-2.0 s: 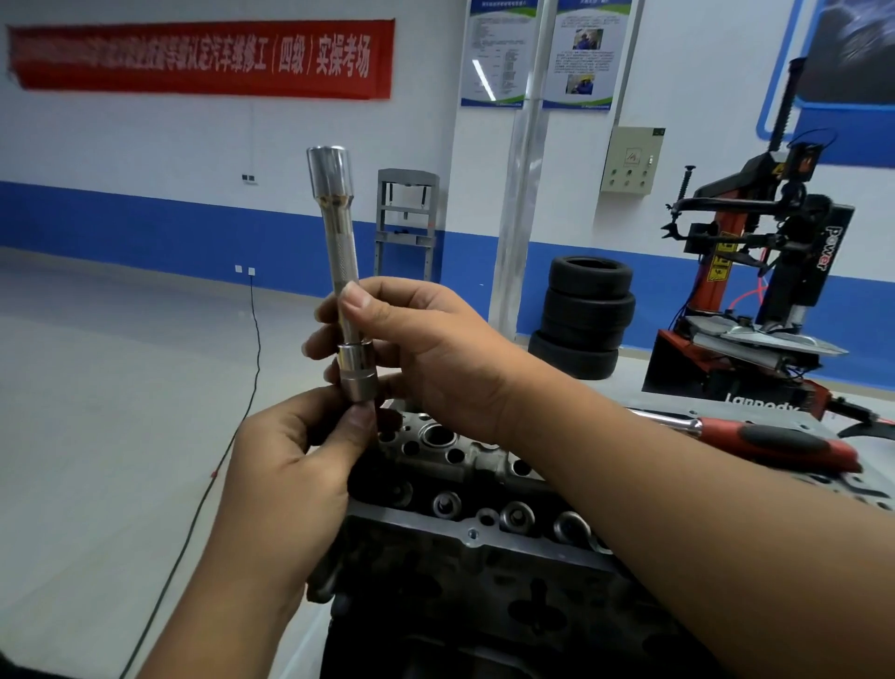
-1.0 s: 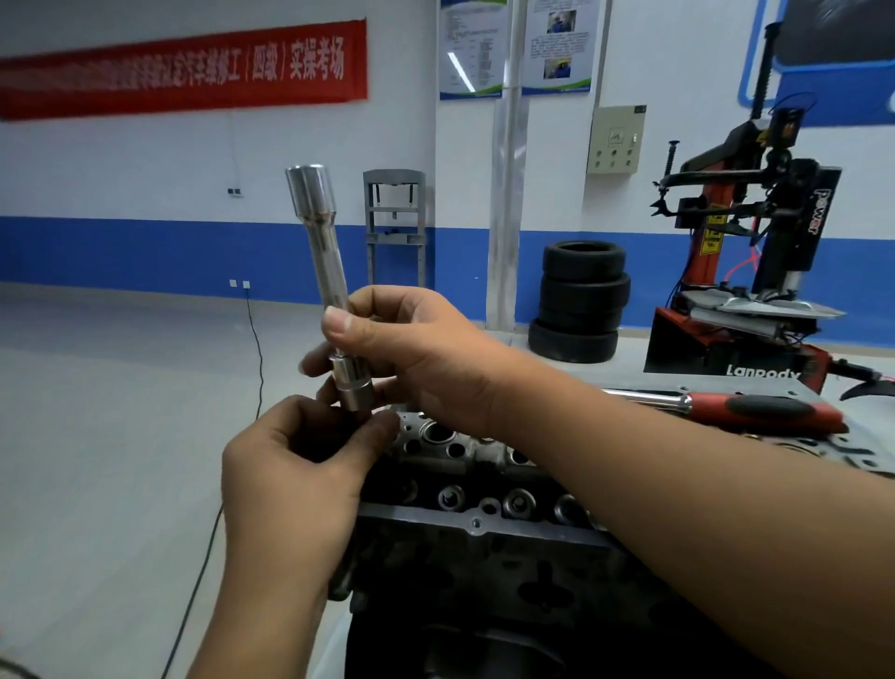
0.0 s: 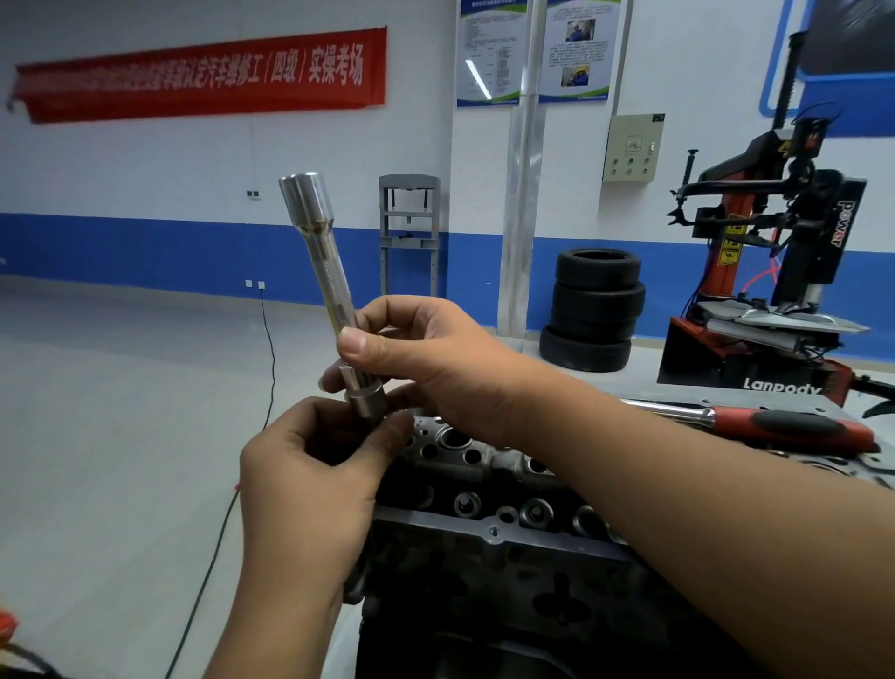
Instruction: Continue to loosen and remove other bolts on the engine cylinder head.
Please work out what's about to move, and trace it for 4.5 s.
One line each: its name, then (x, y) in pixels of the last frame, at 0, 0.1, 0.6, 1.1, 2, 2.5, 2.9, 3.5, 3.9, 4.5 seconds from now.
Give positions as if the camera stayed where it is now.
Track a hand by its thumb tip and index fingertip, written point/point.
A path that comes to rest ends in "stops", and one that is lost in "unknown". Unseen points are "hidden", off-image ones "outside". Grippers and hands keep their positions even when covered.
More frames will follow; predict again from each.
chrome extension bar with socket: (337, 297) (339, 296) (329, 297) (359, 292) (359, 292) (337, 297) (348, 296) (339, 296) (346, 294) (352, 292)
left hand: (406, 410)/(387, 401) (394, 408)/(396, 393) (405, 408)/(396, 393) (400, 411)/(384, 391) (415, 417)/(397, 389) (434, 421)/(397, 394) (411, 422)/(392, 393) (417, 413)/(397, 394) (409, 427)/(387, 394) (388, 406)/(401, 389)
right hand: (341, 346)/(354, 355) (344, 340)/(352, 354) (343, 347)/(345, 357) (343, 354)/(350, 356) (342, 333)/(353, 344) (342, 323)/(352, 346) (338, 334)/(340, 354) (340, 322)/(347, 350) (339, 328)/(346, 352) (347, 322)/(350, 345)

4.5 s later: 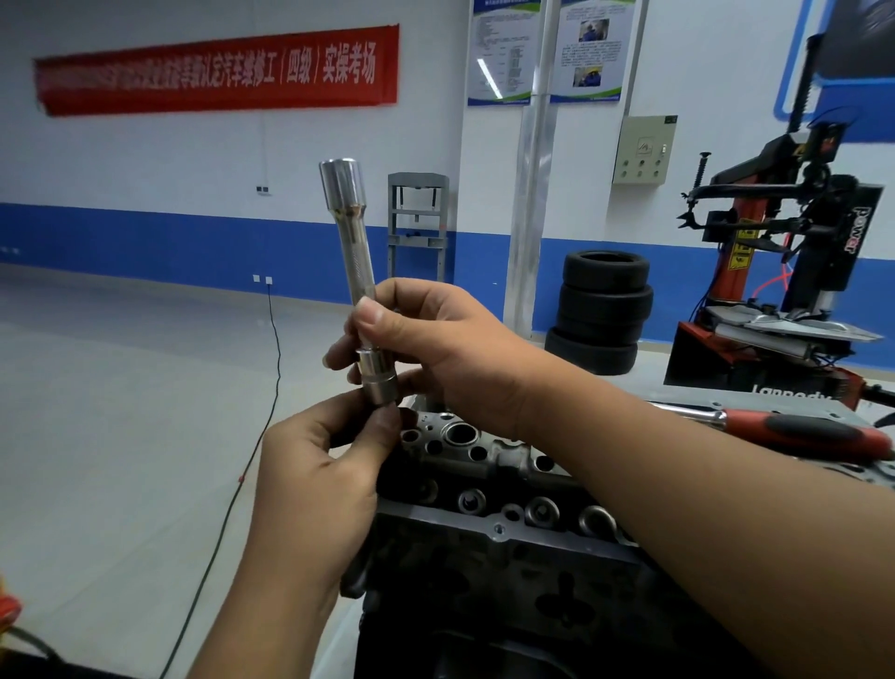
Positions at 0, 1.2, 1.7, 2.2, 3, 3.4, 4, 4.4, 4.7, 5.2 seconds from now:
chrome extension bar with socket: (361, 283) (361, 286) (372, 284) (368, 284) (343, 288) (374, 284) (393, 281) (374, 283) (362, 284) (359, 284)
left hand: (395, 399)/(408, 383) (415, 418)/(391, 406) (411, 414)/(399, 396) (408, 404)/(405, 378) (412, 427)/(396, 392) (419, 430)/(397, 409) (414, 420)/(406, 391) (409, 414)/(392, 392) (388, 412)/(403, 396) (409, 411)/(396, 387)
right hand: (355, 313)/(358, 337) (348, 325)/(360, 336) (355, 321)/(365, 334) (357, 332)/(362, 339) (346, 346)/(351, 343) (348, 332)/(359, 336) (357, 318)/(372, 332) (357, 318)/(368, 329) (362, 309)/(344, 331) (353, 313)/(345, 336)

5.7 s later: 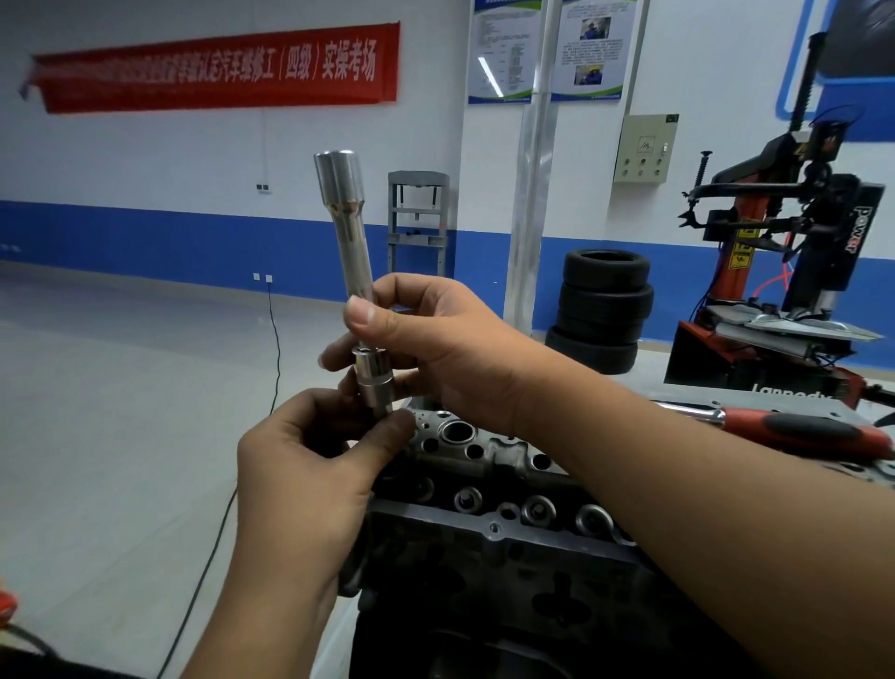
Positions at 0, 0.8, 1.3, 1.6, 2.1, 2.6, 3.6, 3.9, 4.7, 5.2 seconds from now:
chrome extension bar with socket: (358, 280) (354, 279) (351, 279) (349, 278) (341, 281) (356, 279) (368, 277) (377, 277) (383, 276) (366, 276)
left hand: (413, 410)/(392, 386) (389, 405)/(387, 385) (398, 405)/(392, 386) (385, 401)/(396, 383) (378, 394)/(399, 385) (400, 414)/(395, 388) (404, 397)/(396, 390) (394, 409)/(404, 385) (400, 398)/(406, 380) (402, 396)/(416, 384)
right hand: (347, 313)/(353, 330) (350, 300)/(339, 337) (343, 331)/(346, 349) (349, 322)/(339, 345) (344, 333)/(344, 342) (346, 319)/(338, 341) (347, 315)/(351, 332) (356, 304)/(353, 332) (355, 301)/(365, 325) (357, 298)/(354, 327)

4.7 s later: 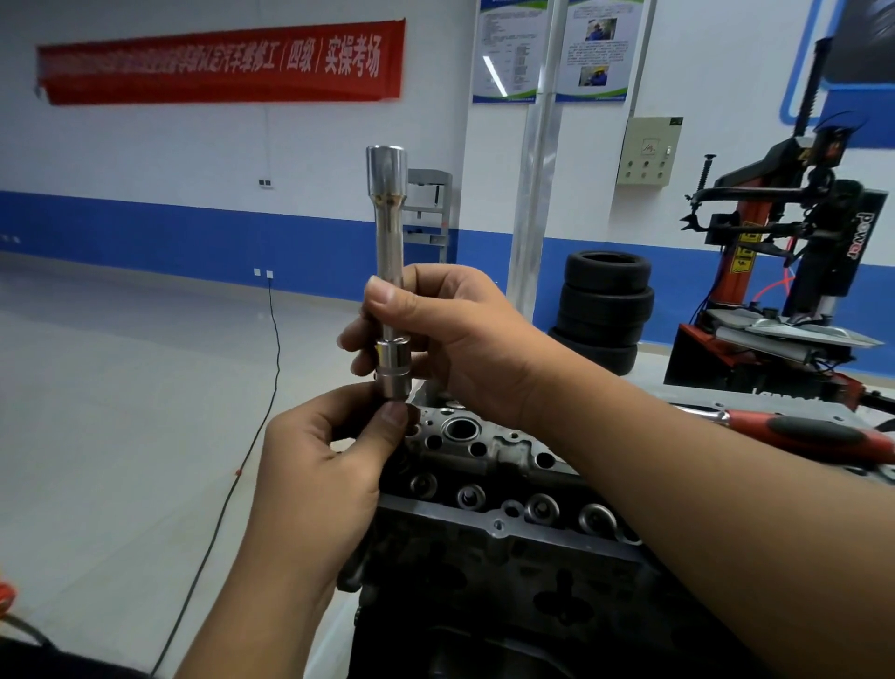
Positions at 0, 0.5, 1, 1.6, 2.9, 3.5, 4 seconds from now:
chrome extension bar with socket: (392, 272) (375, 272) (366, 274) (377, 274) (362, 274) (344, 278) (355, 276)
left hand: (405, 394)/(413, 376) (408, 393)/(422, 380) (395, 399)/(417, 378) (409, 407)/(405, 382) (402, 408)/(398, 381) (419, 416)/(392, 401) (414, 406)/(393, 389)
right hand: (363, 296)/(372, 321) (365, 293)/(361, 323) (365, 293)/(347, 330) (357, 310)/(353, 329) (356, 318)/(356, 334) (355, 333)/(364, 340) (352, 328)/(359, 338)

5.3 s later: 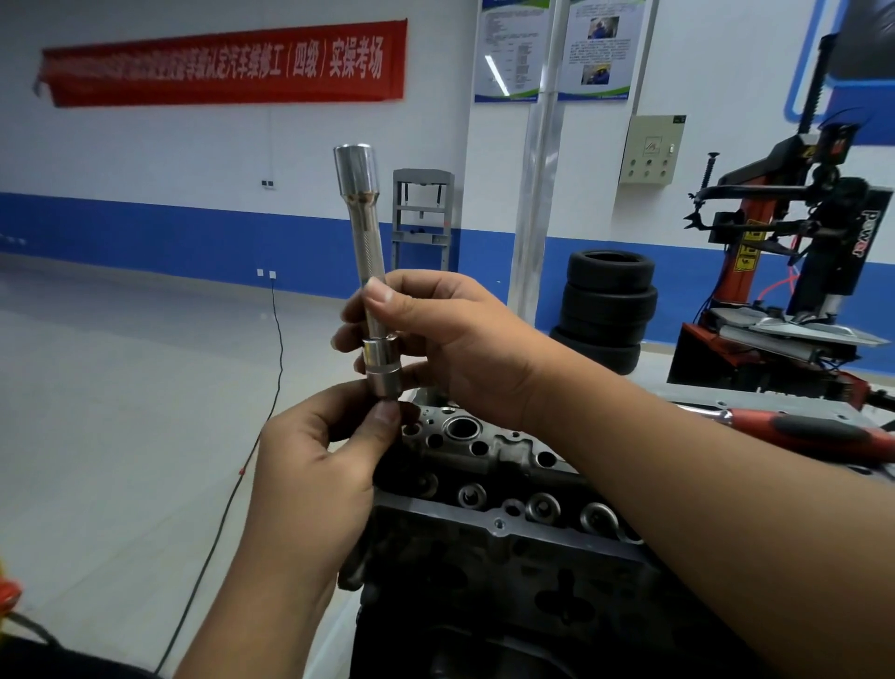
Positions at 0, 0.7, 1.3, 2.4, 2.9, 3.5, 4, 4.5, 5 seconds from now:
left hand: (391, 398)/(408, 379) (417, 404)/(400, 381) (398, 387)/(412, 377) (411, 399)/(403, 368) (395, 395)/(418, 382) (398, 407)/(416, 390) (412, 414)/(404, 393) (403, 411)/(397, 385) (411, 399)/(396, 372)
right hand: (363, 295)/(355, 324) (356, 308)/(353, 328) (364, 297)/(373, 317) (358, 311)/(360, 332) (358, 307)/(362, 331) (355, 318)/(364, 335) (355, 329)/(364, 336) (353, 320)/(349, 336) (356, 322)/(359, 332)

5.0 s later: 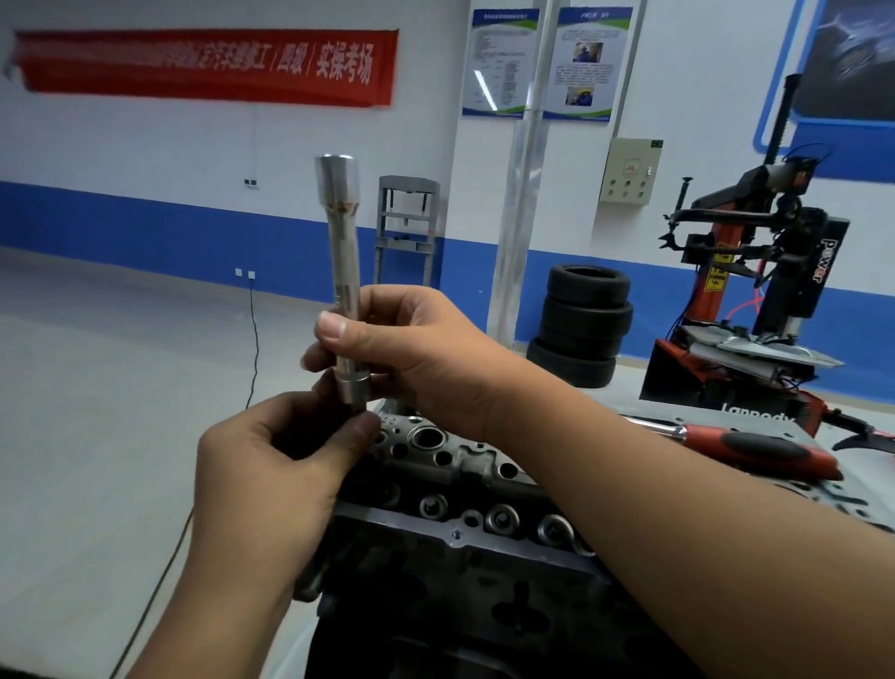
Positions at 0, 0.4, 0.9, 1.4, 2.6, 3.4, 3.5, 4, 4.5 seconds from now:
left hand: (376, 408)/(361, 381) (374, 417)/(361, 380) (379, 417)/(362, 378) (383, 398)/(365, 385) (383, 415)/(365, 390) (385, 415)/(362, 384) (381, 421)/(361, 386) (384, 405)/(372, 385) (360, 407)/(379, 386)
right hand: (322, 329)/(324, 339) (323, 322)/(317, 333) (320, 327)/(323, 337) (328, 315)/(324, 337) (322, 317)/(324, 336) (321, 326)/(315, 338) (322, 336)/(330, 334) (325, 329)/(339, 332) (329, 322)/(341, 332)

